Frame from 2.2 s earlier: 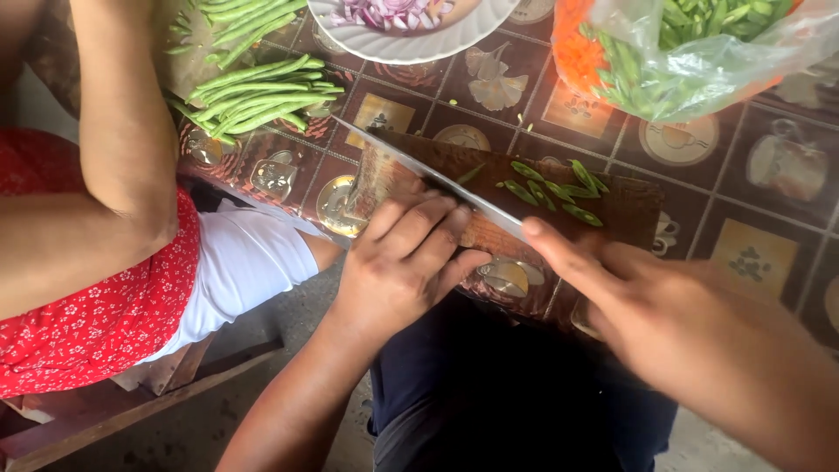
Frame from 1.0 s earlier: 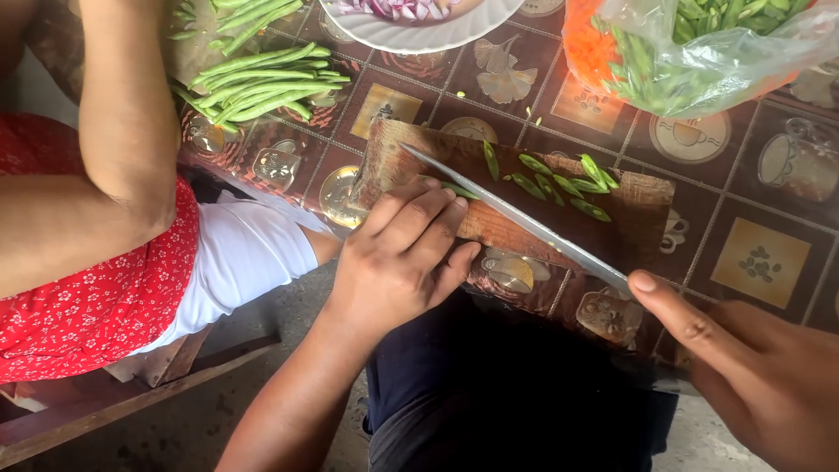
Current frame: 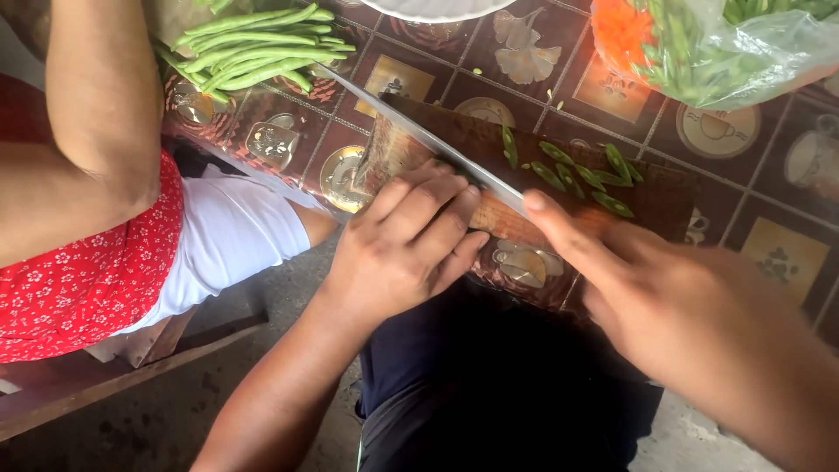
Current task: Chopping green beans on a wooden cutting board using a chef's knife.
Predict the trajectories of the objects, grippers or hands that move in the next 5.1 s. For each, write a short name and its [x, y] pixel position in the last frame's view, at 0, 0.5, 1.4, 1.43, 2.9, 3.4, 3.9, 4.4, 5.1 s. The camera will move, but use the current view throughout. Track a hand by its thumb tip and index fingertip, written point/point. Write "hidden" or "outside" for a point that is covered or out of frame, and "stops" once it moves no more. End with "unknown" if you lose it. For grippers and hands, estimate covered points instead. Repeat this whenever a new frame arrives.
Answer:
chef's knife with black handle: [490, 182] [570, 240] [579, 264] [578, 264] [631, 286] [702, 251] [784, 210] [810, 212] [835, 200]
short green bean stub: [461, 179] [465, 185] [459, 175] [457, 176] [450, 165] [463, 172] hidden hidden hidden
left hand: [479, 228]/[474, 193] [445, 199]/[454, 177] [443, 222]/[461, 183] [444, 222]/[461, 183] [439, 207]/[454, 177] [444, 189]/[460, 138] [677, 103]/[700, 99] unknown
right hand: [605, 302]/[552, 203] [680, 344]/[636, 271] [678, 373]/[644, 285] [676, 373]/[645, 286] [764, 360]/[731, 276] unknown

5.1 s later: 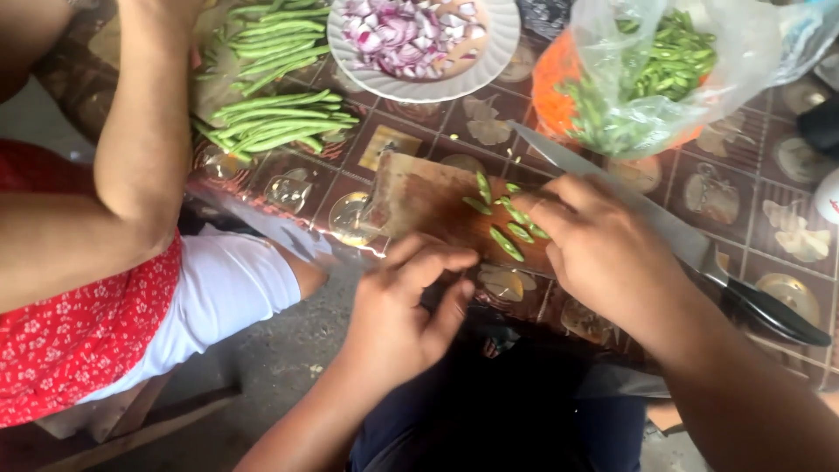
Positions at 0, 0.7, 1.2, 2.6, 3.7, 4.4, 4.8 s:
chef's knife with black handle: [674, 233] [674, 233] [674, 233] [674, 233] [674, 233] [616, 206] [632, 233]
handful of green bean slices: [511, 218] [518, 227] [489, 282] hidden hidden hidden hidden
whole green bean: hidden hidden hidden hidden [352, 127] [442, 211] [468, 268]
left hand: [469, 287]/[473, 259] [456, 220]/[530, 275] [461, 233]/[513, 261] outside [304, 134]/[317, 122] [411, 211]/[424, 192] [442, 263]/[470, 232]
right hand: [556, 232]/[523, 193] [554, 219]/[493, 206] [535, 252]/[489, 247] [535, 242]/[518, 225] [538, 206]/[531, 192] [615, 244]/[614, 226] [668, 277]/[689, 248]

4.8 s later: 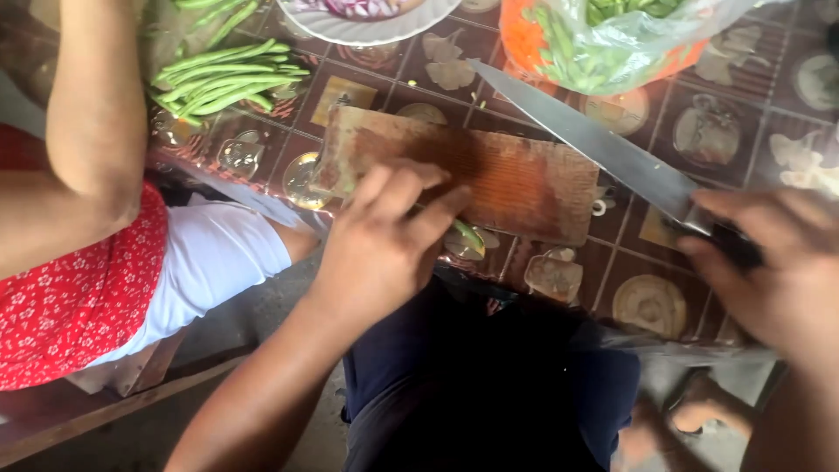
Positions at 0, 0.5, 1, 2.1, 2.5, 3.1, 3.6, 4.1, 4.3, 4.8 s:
chef's knife with black handle: [655, 184] [639, 192] [630, 213] [597, 232] [596, 249] [553, 255] [552, 275] [527, 234] [559, 243] [553, 255]
whole green bean: [461, 231] [466, 211] [460, 190] [424, 187] [428, 181] [419, 178] [411, 172] stops
left hand: [435, 225]/[462, 191] [445, 213]/[475, 191] [480, 239]/[504, 207] [451, 216]/[466, 195] [453, 213]/[475, 187] [462, 239]/[485, 193] [459, 231]/[476, 187] [456, 226]/[468, 186] stops
right hand: [692, 232]/[720, 199] [701, 246]/[703, 218] [680, 276]/[678, 235] [668, 292]/[643, 229] [660, 312]/[641, 249] [630, 341]/[601, 271] [648, 373]/[608, 303] [596, 326]/[561, 241] [629, 335]/[598, 257] [627, 343]/[597, 268]

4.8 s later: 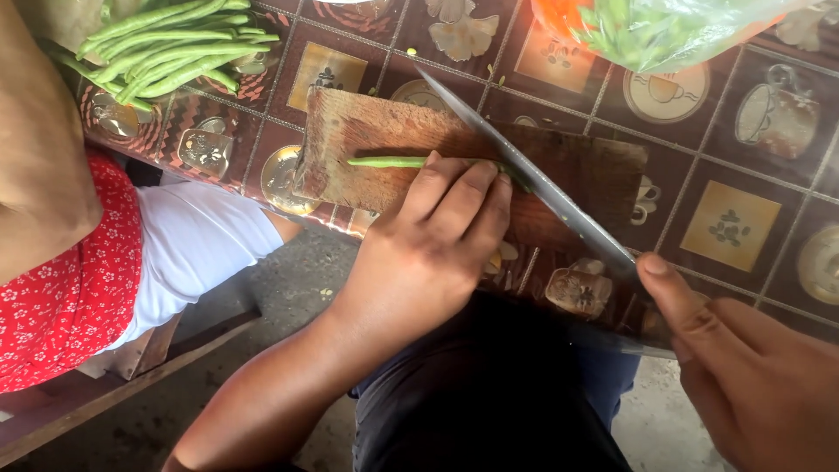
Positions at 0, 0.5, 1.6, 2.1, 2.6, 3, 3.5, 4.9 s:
chef's knife with black handle: [595, 237] [608, 251] [599, 237] [595, 216] [571, 217] [587, 213] [619, 227] [585, 222]
whole green bean: [422, 163] [421, 165] [416, 162] [405, 162] [404, 163] [391, 163] [390, 163] [390, 152]
left hand: [478, 236]/[500, 177] [472, 228]/[496, 176] [474, 223]/[496, 174] [466, 223]/[488, 172] [466, 223]/[488, 174] [458, 222]/[478, 169] [453, 220]/[470, 165] [446, 221]/[464, 174]
right hand: [673, 346]/[652, 266] [708, 366]/[662, 295] [694, 346]/[664, 270] [669, 324]/[642, 240] [656, 323]/[621, 237] [676, 321]/[646, 230] [718, 330]/[684, 254] [695, 324]/[651, 248]

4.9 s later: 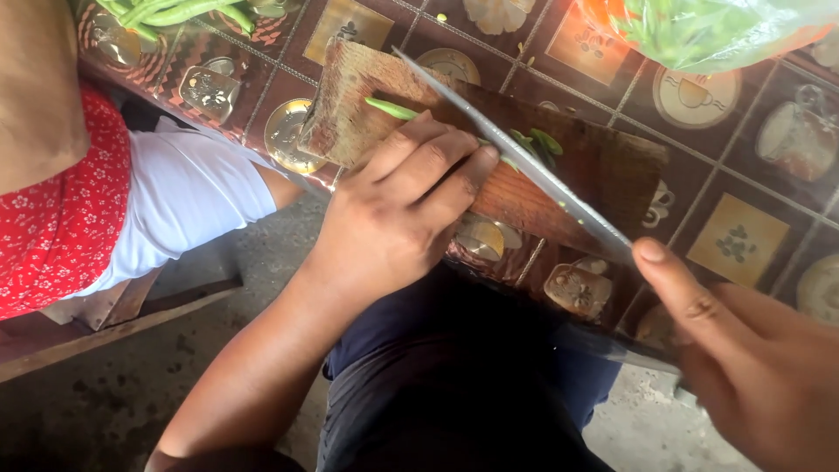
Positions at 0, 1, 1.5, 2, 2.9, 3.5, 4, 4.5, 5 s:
chef's knife with black handle: [590, 220] [559, 195] [606, 247] [573, 220] [569, 224] [538, 191] [564, 210] [559, 216] [532, 185]
whole green bean: [414, 117] [414, 106] [411, 113] [390, 112] [395, 115] [394, 109] [399, 109] [404, 106] [410, 107]
left hand: [460, 198]/[489, 150] [454, 190]/[487, 147] [459, 191]/[480, 152] [455, 198]/[475, 161] [453, 189]/[469, 162] [450, 182]/[465, 157] [454, 179]/[468, 154] [460, 178]/[469, 151] [464, 179]/[469, 146]
right hand: [682, 332]/[654, 252] [642, 311]/[610, 226] [700, 366]/[660, 288] [658, 337]/[624, 258] [653, 350]/[625, 256] [610, 322]/[590, 213] [648, 328]/[624, 238] [655, 337]/[614, 248] [623, 320]/[577, 215]

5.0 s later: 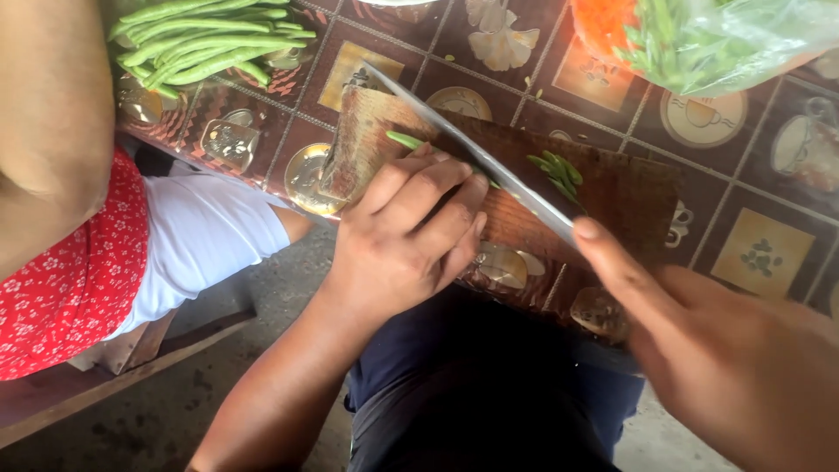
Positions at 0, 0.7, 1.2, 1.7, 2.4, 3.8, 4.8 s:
chef's knife with black handle: [540, 207] [527, 200] [540, 219] [508, 192] [583, 236] [487, 184] [556, 234]
whole green bean: [422, 147] [434, 151] [419, 141] [420, 146] [426, 152] [401, 140] [431, 157]
left hand: [478, 211]/[482, 181] [476, 210]/[478, 184] [475, 205]/[472, 180] [477, 206]/[467, 175] [477, 213]/[463, 180] [475, 209]/[454, 172] [484, 223]/[447, 176]
right hand: [641, 335]/[587, 235] [632, 334]/[583, 231] [651, 343]/[599, 249] [610, 321]/[562, 222] [673, 352]/[643, 279] [584, 317]/[540, 214] [655, 347]/[618, 264]

